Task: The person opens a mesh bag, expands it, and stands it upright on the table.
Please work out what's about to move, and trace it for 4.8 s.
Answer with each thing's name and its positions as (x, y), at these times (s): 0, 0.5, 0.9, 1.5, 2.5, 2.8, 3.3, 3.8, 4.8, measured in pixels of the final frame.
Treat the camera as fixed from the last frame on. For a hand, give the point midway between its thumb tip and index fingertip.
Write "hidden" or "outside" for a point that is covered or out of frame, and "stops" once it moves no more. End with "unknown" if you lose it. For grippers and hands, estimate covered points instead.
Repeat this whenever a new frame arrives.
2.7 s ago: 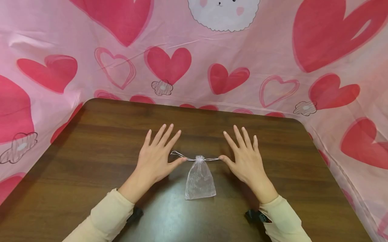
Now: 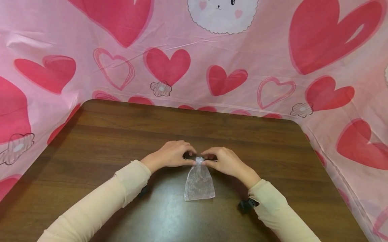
right hand: (201, 161) (201, 165) (203, 166) (205, 168) (205, 163) (208, 163) (210, 163) stops

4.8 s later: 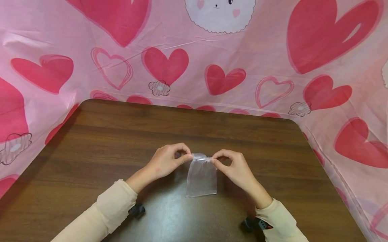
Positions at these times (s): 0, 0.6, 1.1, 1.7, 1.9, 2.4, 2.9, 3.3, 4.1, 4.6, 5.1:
sheer white mesh drawstring bag: (201, 176) (199, 175) (197, 173) (195, 172) (194, 172) (193, 172) (193, 173) (194, 173) (192, 164) (195, 160) (197, 158)
left hand: (191, 158) (188, 156) (186, 154) (183, 153) (182, 153) (181, 152) (181, 154) (181, 155) (185, 159) (186, 155) (187, 154)

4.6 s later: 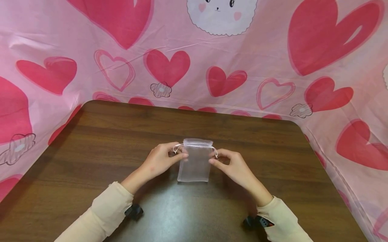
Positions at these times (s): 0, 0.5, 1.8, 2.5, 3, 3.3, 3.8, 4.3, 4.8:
sheer white mesh drawstring bag: (196, 161) (198, 159) (199, 151) (197, 155) (202, 155) (201, 154) (197, 160) stops
right hand: (209, 161) (210, 159) (209, 161) (209, 159) (213, 158) (213, 157) (210, 160) (217, 154) (207, 155)

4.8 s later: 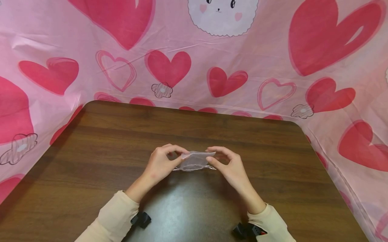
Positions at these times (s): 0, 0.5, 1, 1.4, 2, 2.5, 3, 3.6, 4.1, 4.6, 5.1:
left hand: (188, 156) (189, 155) (192, 156) (193, 155) (196, 158) (197, 154) (197, 160) (192, 152) (197, 155) stops
right hand: (208, 155) (206, 155) (205, 155) (204, 155) (204, 157) (202, 160) (202, 160) (209, 150) (201, 156) stops

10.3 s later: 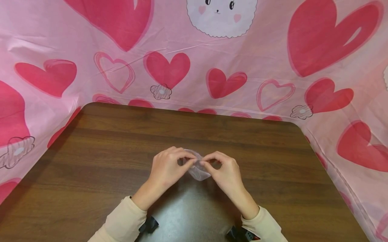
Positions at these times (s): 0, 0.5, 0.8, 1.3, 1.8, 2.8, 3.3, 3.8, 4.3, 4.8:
sheer white mesh drawstring bag: (198, 165) (195, 158) (196, 157) (195, 160) (194, 159) (192, 169) (195, 168) stops

